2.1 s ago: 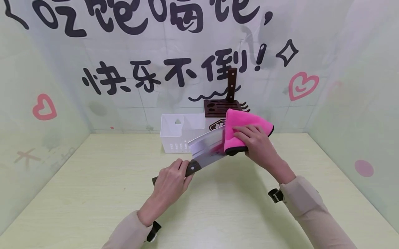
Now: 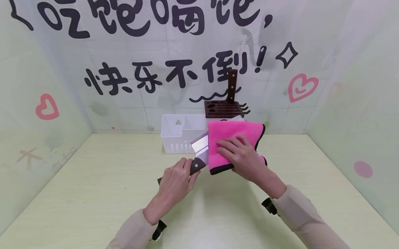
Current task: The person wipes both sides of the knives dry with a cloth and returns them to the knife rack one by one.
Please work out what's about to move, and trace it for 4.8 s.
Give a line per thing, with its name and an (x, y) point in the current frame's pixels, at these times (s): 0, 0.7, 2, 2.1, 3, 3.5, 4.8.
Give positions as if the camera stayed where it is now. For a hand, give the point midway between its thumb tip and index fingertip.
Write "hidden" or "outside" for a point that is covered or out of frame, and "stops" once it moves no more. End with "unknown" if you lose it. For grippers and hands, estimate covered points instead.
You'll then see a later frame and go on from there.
pink cloth with black trim: (231, 143) (242, 128) (243, 124) (242, 124) (227, 138) (221, 145) (237, 131)
right hand: (215, 154) (227, 137) (233, 131) (232, 132) (211, 149) (206, 156) (227, 141)

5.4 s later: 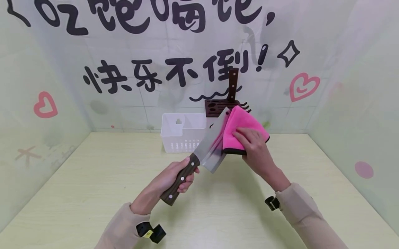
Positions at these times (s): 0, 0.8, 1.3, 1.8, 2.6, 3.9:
steel cleaver with wooden handle: (203, 152) (200, 148) (197, 148) (199, 143) (218, 120) (207, 131)
pink cloth with black trim: (242, 130) (226, 142) (221, 150) (221, 149) (213, 150) (209, 174)
left hand: (189, 165) (190, 162) (189, 161) (190, 160) (194, 155) (190, 150)
right hand: (230, 140) (211, 154) (206, 161) (207, 162) (196, 162) (194, 188)

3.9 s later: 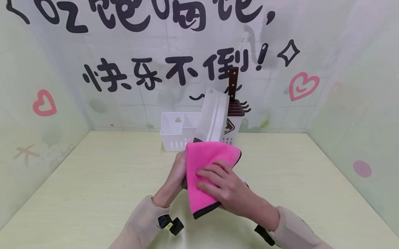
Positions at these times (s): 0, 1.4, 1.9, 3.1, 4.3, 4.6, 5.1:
steel cleaver with wooden handle: (208, 130) (207, 128) (208, 125) (205, 126) (201, 129) (206, 130) (219, 131)
pink cloth with black trim: (209, 172) (209, 164) (211, 154) (211, 163) (207, 189) (208, 186) (223, 168)
left hand: (190, 148) (191, 147) (193, 146) (191, 144) (190, 139) (193, 143) (197, 154)
right hand: (194, 186) (200, 176) (201, 168) (200, 176) (197, 202) (200, 199) (212, 178)

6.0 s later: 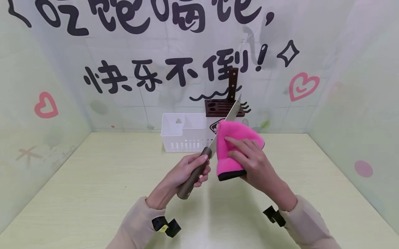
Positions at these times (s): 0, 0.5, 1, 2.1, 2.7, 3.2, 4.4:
steel cleaver with wooden handle: (213, 144) (209, 142) (205, 140) (203, 127) (206, 133) (204, 137) (206, 133)
pink cloth with black trim: (236, 147) (243, 139) (230, 148) (220, 155) (218, 165) (216, 180) (223, 161)
left hand: (203, 161) (206, 167) (205, 168) (198, 152) (197, 148) (196, 151) (201, 151)
right hand: (221, 161) (228, 152) (214, 164) (204, 171) (201, 179) (203, 192) (211, 176)

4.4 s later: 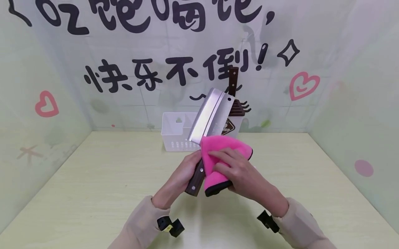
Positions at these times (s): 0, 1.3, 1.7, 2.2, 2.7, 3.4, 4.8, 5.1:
steel cleaver with wooden handle: (206, 132) (199, 128) (198, 128) (199, 129) (202, 131) stops
pink cloth with black trim: (223, 160) (217, 190) (216, 195) (215, 191) (219, 174) (224, 157) (215, 190) (213, 194)
right hand: (211, 176) (205, 202) (201, 210) (207, 204) (209, 187) (210, 172) (206, 203) (204, 206)

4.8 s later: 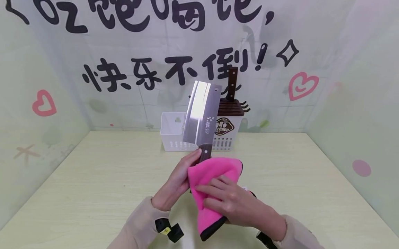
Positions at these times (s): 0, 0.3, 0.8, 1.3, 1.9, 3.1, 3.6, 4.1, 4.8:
steel cleaver with wooden handle: (201, 131) (202, 133) (204, 137) (206, 139) (206, 147) (204, 158) (207, 160) (206, 161) (196, 159)
pink cloth with black trim: (214, 190) (213, 194) (220, 177) (222, 164) (232, 149) (249, 134) (240, 139) (234, 145) (221, 159)
left hand: (200, 151) (199, 152) (200, 157) (200, 162) (201, 175) (194, 184) (197, 184) stops
right hand: (205, 203) (204, 206) (210, 191) (210, 180) (219, 164) (232, 143) (224, 150) (216, 158) (200, 171)

